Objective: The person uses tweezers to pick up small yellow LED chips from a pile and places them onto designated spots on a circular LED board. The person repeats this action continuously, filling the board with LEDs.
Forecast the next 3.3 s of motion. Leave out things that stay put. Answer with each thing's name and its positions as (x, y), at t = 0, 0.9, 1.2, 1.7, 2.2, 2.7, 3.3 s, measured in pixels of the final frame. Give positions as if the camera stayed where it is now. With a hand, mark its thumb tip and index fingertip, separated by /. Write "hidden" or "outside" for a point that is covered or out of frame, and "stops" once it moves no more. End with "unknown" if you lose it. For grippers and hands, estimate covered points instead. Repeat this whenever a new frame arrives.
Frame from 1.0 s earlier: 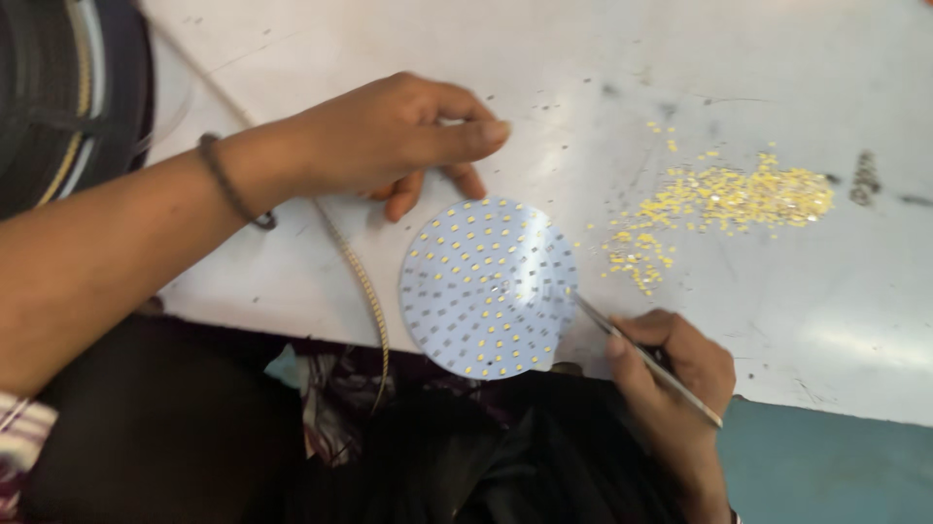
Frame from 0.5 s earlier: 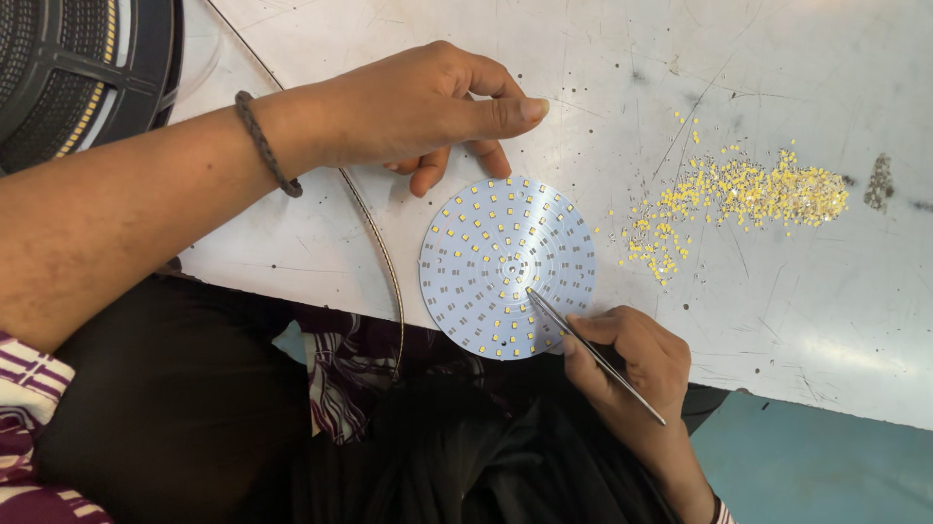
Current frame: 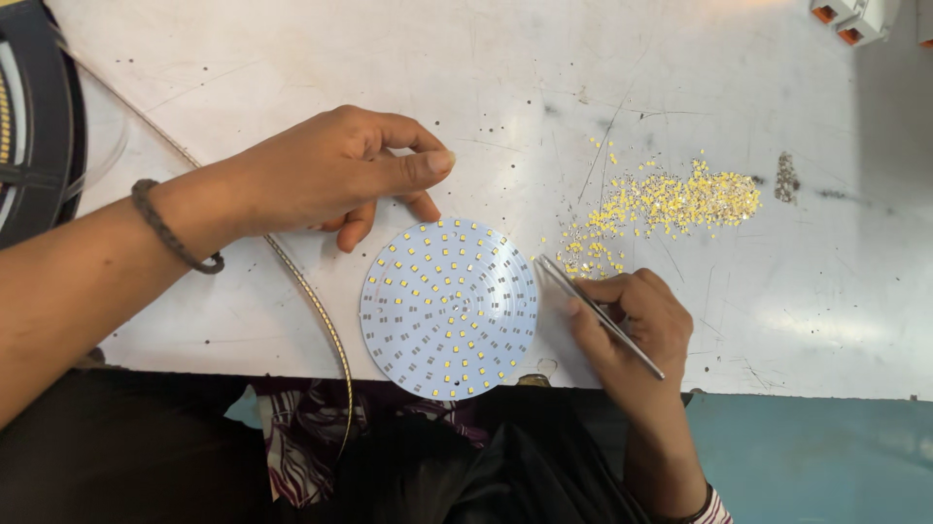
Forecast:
metal tweezers: (602, 317) (589, 312) (610, 324) (589, 315) (594, 329) (553, 396) (631, 359)
small yellow LED chip: hidden hidden hidden hidden (522, 270) (480, 340) (476, 337)
right hand: (573, 298)/(590, 287) (560, 300)/(576, 286) (575, 300)/(589, 293) (558, 302)/(577, 291) (562, 315)/(575, 305) (521, 381)/(535, 366) (595, 335)/(606, 329)

